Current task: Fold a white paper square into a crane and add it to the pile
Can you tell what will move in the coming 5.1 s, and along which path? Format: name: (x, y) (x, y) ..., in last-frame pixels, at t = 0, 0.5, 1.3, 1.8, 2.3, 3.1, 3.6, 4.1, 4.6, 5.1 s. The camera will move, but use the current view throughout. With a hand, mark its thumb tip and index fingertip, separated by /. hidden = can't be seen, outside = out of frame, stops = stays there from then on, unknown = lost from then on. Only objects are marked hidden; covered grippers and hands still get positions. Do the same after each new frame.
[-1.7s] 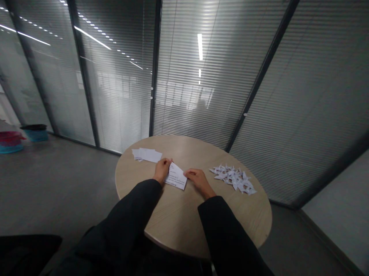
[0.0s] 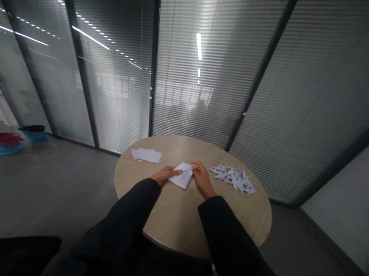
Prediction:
white printed origami paper: (182, 176) (179, 167) (180, 167) (180, 167) (183, 169) (184, 170) (184, 170) (186, 170) (184, 170) (182, 171)
left hand: (183, 171)/(184, 174) (179, 166)/(179, 168) (181, 169)/(182, 170) (181, 170)/(182, 169) (183, 177)/(186, 173) (185, 179)/(186, 177) (185, 179)/(186, 178) (184, 175)/(181, 171) (180, 166)/(177, 163) (183, 171)/(179, 167)
right hand: (192, 168)/(191, 164) (183, 178)/(181, 173) (184, 173)/(183, 173) (186, 170)/(185, 170) (187, 170)/(187, 172) (186, 172)/(191, 162) (185, 173)/(188, 160) (188, 170)/(190, 165) (185, 175)/(186, 171) (184, 174)/(184, 173)

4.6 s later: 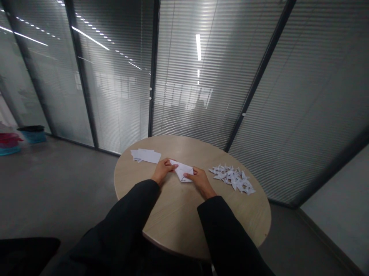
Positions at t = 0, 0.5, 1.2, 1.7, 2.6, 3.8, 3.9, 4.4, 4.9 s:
left hand: (180, 166)/(176, 163) (183, 172)/(178, 167) (183, 174)/(179, 168) (183, 174)/(178, 170) (179, 166)/(181, 165) (175, 161)/(175, 163) (175, 161)/(175, 162) (174, 159)/(175, 162) (172, 158)/(172, 163)
right hand: (184, 175)/(185, 171) (183, 174)/(183, 173) (183, 173)/(184, 177) (183, 173)/(183, 177) (183, 176)/(182, 175) (181, 177)/(181, 176) stops

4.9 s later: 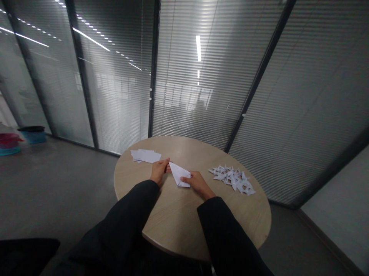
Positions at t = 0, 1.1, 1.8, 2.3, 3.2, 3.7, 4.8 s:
white printed origami paper: (180, 175) (181, 175) (181, 175) (183, 192) (176, 186) (179, 184) (182, 181)
left hand: (172, 158)/(172, 163) (179, 163)/(178, 170) (182, 169)/(181, 171) (186, 186)/(184, 186) (186, 178)/(181, 183) (185, 173)/(181, 181) (185, 174)/(183, 179)
right hand: (180, 179)/(181, 178) (181, 178)/(181, 177) (180, 178)/(181, 178) (181, 175)/(181, 174) (185, 170)/(184, 176) (188, 168)/(189, 176) (187, 169)/(186, 171)

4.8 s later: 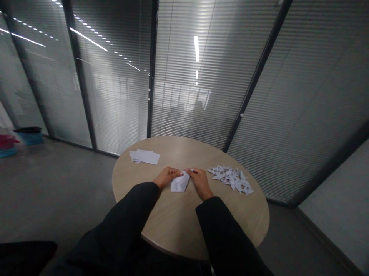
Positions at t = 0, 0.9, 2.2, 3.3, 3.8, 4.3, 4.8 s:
left hand: (184, 175)/(182, 180) (183, 172)/(180, 180) (184, 175)/(180, 182) (184, 174)/(181, 180) (184, 177)/(183, 178) (182, 178)/(186, 170) (180, 168)/(179, 172)
right hand: (186, 170)/(185, 172) (190, 167)/(190, 169) (184, 171)/(184, 176) (188, 168)/(187, 172) (191, 166)/(191, 171) (190, 167)/(190, 171) (186, 168)/(188, 162)

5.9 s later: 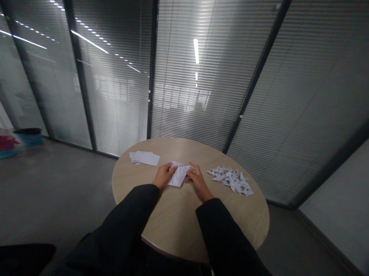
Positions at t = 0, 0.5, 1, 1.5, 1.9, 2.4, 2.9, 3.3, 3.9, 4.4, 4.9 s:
white printed origami paper: (179, 175) (182, 179) (182, 176) (180, 173) (178, 173) (175, 173) (174, 175) (177, 179) stops
left hand: (177, 167)/(177, 171) (182, 173)/(183, 174) (180, 170)/(179, 172) (177, 166)/(178, 169) (176, 165)/(178, 168) (173, 163)/(174, 169) (177, 166)/(174, 167) (180, 169)/(176, 171) (180, 169)/(177, 173) (178, 166)/(178, 169) (175, 164)/(177, 169)
right hand: (187, 171)/(189, 163) (184, 173)/(190, 164) (188, 172)/(191, 163) (188, 169)/(186, 170) (187, 170)/(185, 163) (185, 174)/(178, 170) (185, 175)/(178, 171) (181, 174)/(181, 178) (180, 177)/(181, 179) stops

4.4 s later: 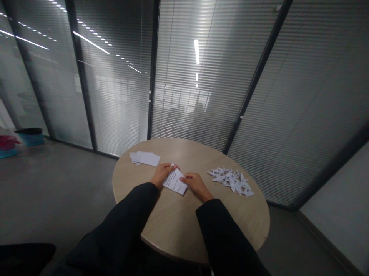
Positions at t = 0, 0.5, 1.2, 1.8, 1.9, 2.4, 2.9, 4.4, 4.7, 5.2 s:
left hand: (178, 167)/(178, 169) (175, 164)/(177, 169) (176, 165)/(175, 170) (180, 170)/(176, 171) (180, 170)/(176, 170) (180, 173)/(176, 172) (182, 176)/(179, 170) (180, 174)/(178, 171) (182, 176)/(180, 178) (180, 172)/(181, 175)
right hand: (180, 179)/(181, 181) (179, 179)/(180, 182) (179, 180)/(180, 184) (179, 180)/(180, 184) (179, 180)/(180, 184) (179, 179)/(179, 182) (181, 178)/(182, 182) (187, 170)/(187, 172) (184, 172)/(184, 173) (184, 172)/(183, 172)

